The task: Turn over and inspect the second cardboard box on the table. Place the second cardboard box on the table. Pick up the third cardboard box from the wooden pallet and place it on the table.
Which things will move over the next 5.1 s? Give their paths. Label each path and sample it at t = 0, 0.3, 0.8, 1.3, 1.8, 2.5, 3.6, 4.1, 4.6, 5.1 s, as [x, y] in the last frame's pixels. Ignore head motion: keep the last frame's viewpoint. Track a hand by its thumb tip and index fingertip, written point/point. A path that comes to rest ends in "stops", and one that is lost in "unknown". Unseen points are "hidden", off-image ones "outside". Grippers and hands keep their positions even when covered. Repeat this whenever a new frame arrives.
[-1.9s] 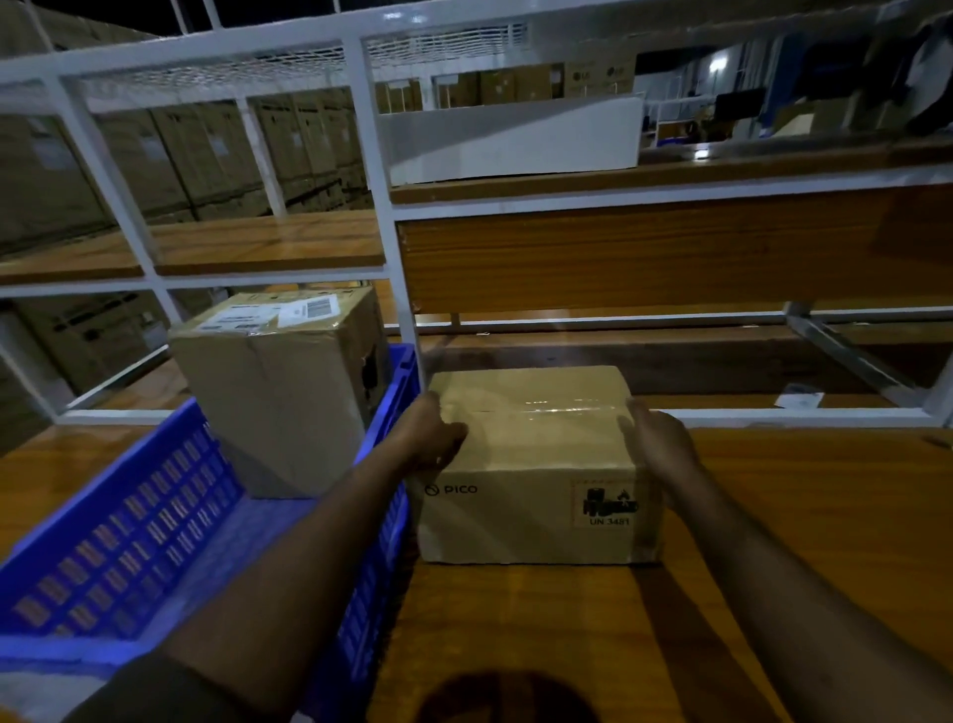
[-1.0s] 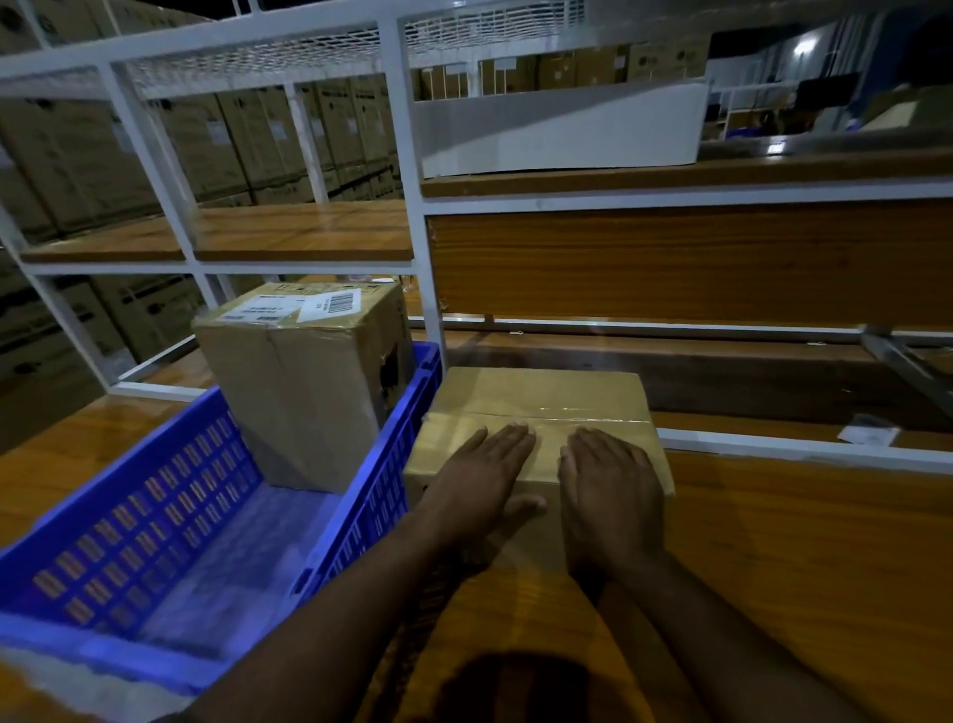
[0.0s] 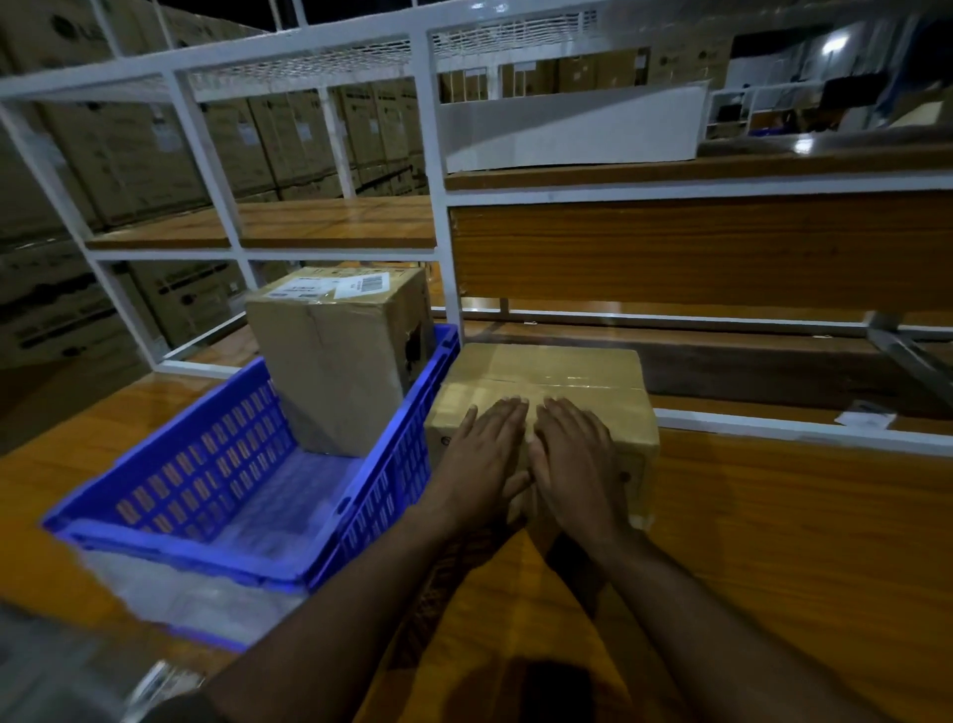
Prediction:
left hand: [538, 462]/[525, 399] [476, 483]/[452, 416] [187, 614]/[102, 540] outside outside outside outside outside outside outside
right hand: [532, 431]/[539, 407] [467, 457]/[468, 421] [184, 578]/[191, 513] outside outside outside outside outside outside outside

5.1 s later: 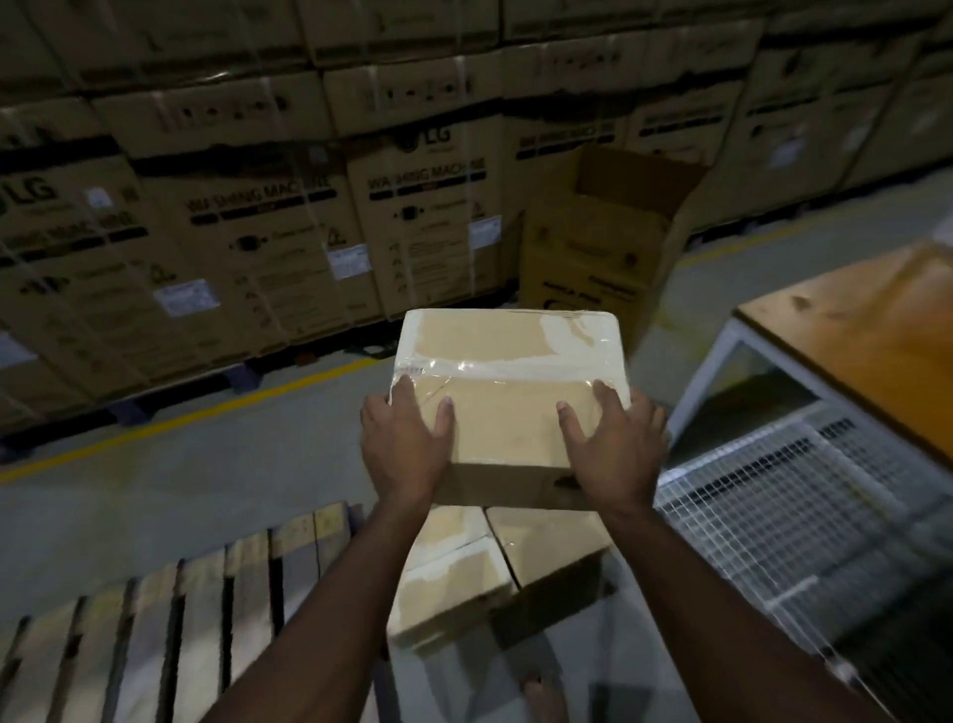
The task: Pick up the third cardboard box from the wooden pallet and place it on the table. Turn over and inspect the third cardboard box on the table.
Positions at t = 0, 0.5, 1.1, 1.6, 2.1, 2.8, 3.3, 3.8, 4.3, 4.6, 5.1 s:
taped PICO cardboard box with a torn hole: [509, 405] [754, 505] outside outside hidden hidden hidden hidden hidden hidden hidden
left hand: [444, 402]/[407, 386] [672, 454]/[618, 414] outside unknown
right hand: [566, 404]/[601, 386] [923, 567]/outside outside unknown

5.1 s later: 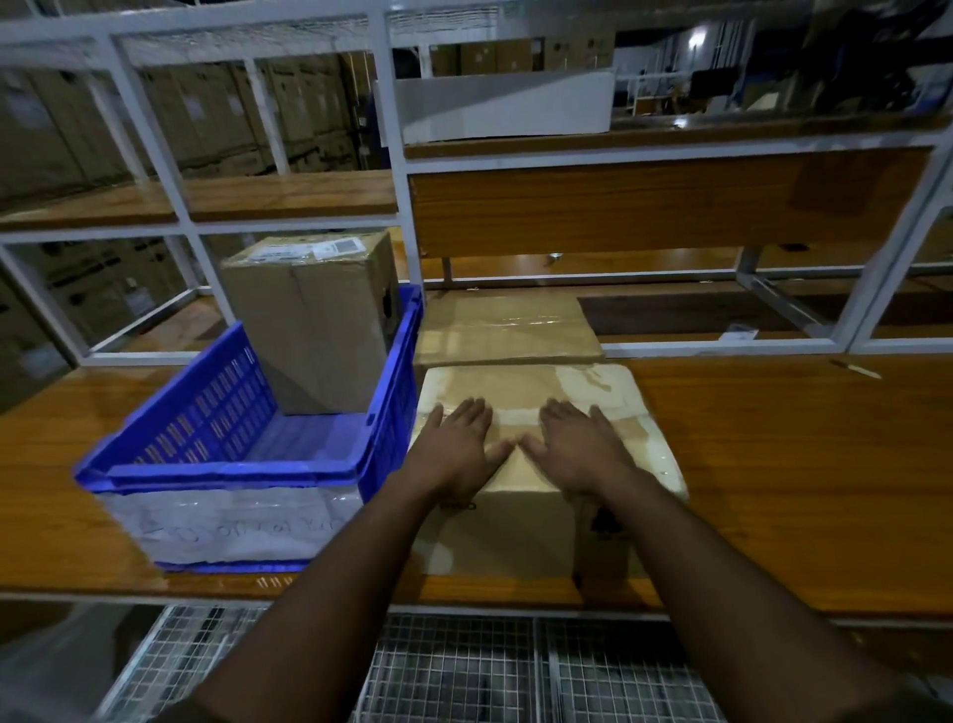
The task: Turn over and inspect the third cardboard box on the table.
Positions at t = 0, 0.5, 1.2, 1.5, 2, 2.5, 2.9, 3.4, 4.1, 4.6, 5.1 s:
taped PICO cardboard box with a torn hole: [539, 462] [539, 462] [535, 462] [533, 426] [546, 474] [540, 443] [535, 438] [535, 437] [537, 434] [540, 433] [549, 474]
left hand: [509, 436]/[488, 400] [485, 414]/[455, 379] [464, 408]/[419, 377] [449, 394]/[395, 341] [427, 429]/[369, 392] [451, 420]/[389, 389] [501, 398]/[476, 372] [525, 380]/[506, 343] [499, 357]/[445, 331] [470, 370]/[392, 336] [464, 433]/[439, 444]
right hand: [520, 429]/[542, 401] [565, 409]/[594, 381] [602, 407]/[636, 386] [618, 391]/[676, 337] [681, 400]/[704, 383] [677, 405]/[693, 398] [612, 386]/[613, 375] [548, 364]/[564, 367] [570, 354]/[609, 337] [605, 349]/[674, 301] [641, 422]/[673, 430]

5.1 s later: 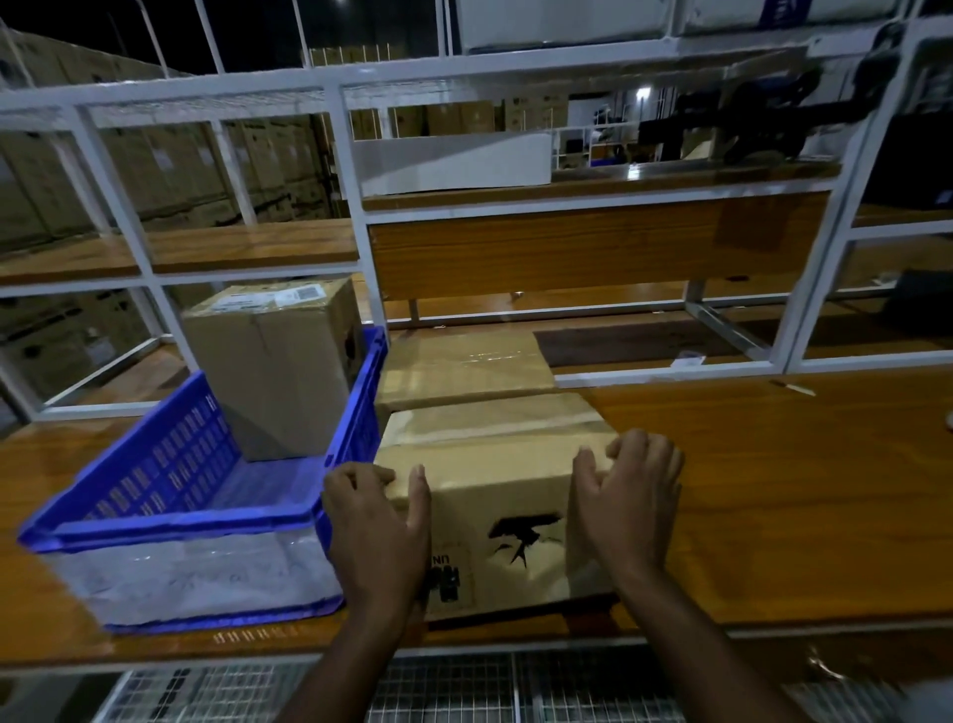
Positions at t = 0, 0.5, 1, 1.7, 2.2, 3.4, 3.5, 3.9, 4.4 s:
taped PICO cardboard box with a torn hole: [502, 504] [502, 499] [503, 499] [503, 499] [497, 501] [498, 471] stops
left hand: [417, 469]/[394, 481] [469, 484]/[450, 470] [482, 462]/[477, 429] [458, 451]/[436, 417] [443, 445]/[374, 426] [436, 427]/[419, 396] [434, 431]/[422, 403] [471, 423]/[465, 392] [468, 414]/[461, 384]
right hand: [583, 449]/[612, 455] [543, 458]/[556, 455] [501, 450]/[500, 428] [509, 430]/[531, 410] [540, 429]/[578, 410] [538, 409]/[550, 411] [539, 409]/[550, 417] [491, 411]/[491, 413] [475, 411]/[466, 406]

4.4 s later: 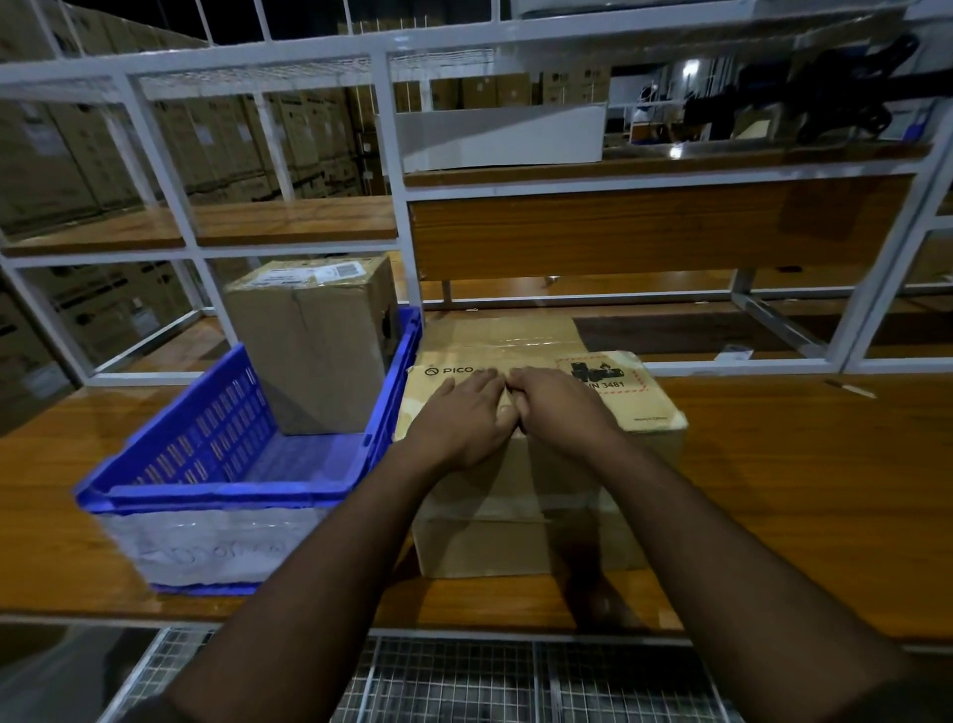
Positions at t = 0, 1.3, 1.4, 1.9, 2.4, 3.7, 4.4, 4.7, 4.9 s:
taped PICO cardboard box with a torn hole: [536, 459] [532, 452] [535, 478] [526, 491] [537, 488] [536, 489] [538, 461] [511, 466] [509, 458]
left hand: [511, 400]/[503, 369] [473, 439]/[390, 377] [469, 448]/[382, 392] [468, 493]/[439, 486] [498, 453]/[486, 440] [468, 450]/[422, 412] [475, 399]/[493, 402] [468, 370]/[465, 353] [449, 381]/[458, 370]
right hand: [518, 398]/[508, 392] [611, 398]/[674, 350] [618, 415]/[675, 372] [620, 479]/[639, 481] [560, 437]/[566, 431] [637, 444]/[644, 467] [473, 340]/[460, 336] [518, 343]/[506, 327] [536, 353]/[534, 385]

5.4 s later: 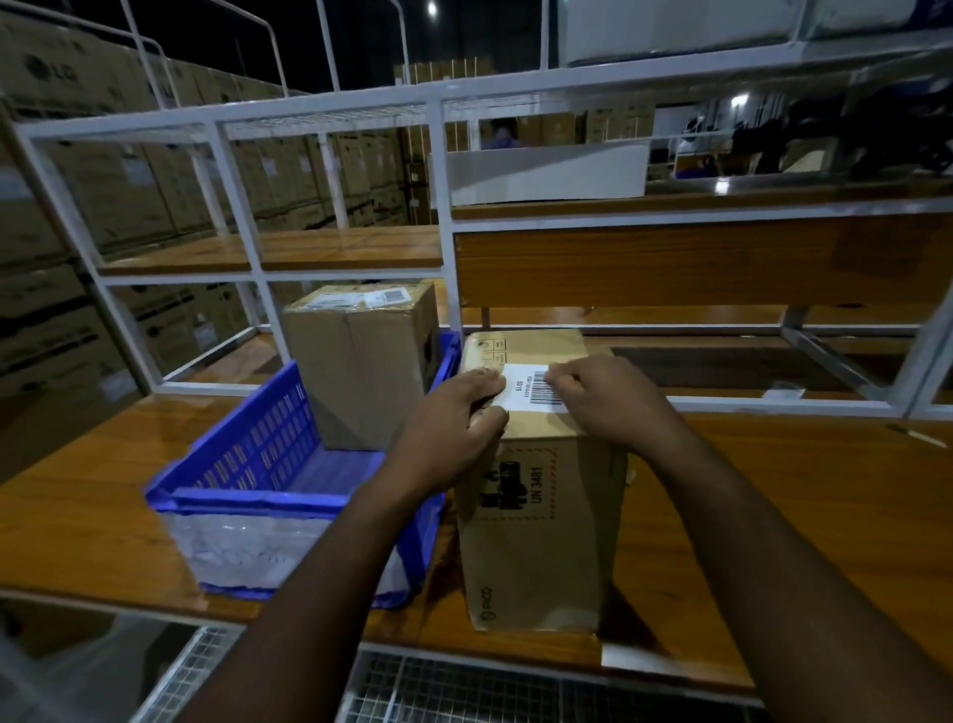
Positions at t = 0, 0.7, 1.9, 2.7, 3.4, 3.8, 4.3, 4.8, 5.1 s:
taped PICO cardboard box with a torn hole: [542, 480] [543, 472] [557, 427] [555, 485] [560, 511] [561, 509] [612, 505] [697, 517] [740, 521]
left hand: [503, 403]/[505, 373] [519, 390]/[512, 360] [441, 439]/[474, 417] [489, 416]/[502, 408] [530, 413]/[521, 373] [526, 411]/[526, 373] [491, 454]/[478, 450] [578, 495]/[572, 515] [606, 481]/[604, 497]
right hand: [553, 369]/[549, 385] [549, 359]/[545, 376] [698, 374]/[631, 387] [634, 395]/[602, 398] [570, 397]/[565, 379] [527, 399]/[526, 372] [647, 378]/[635, 359] [815, 444]/[782, 426] [870, 468]/[839, 455]

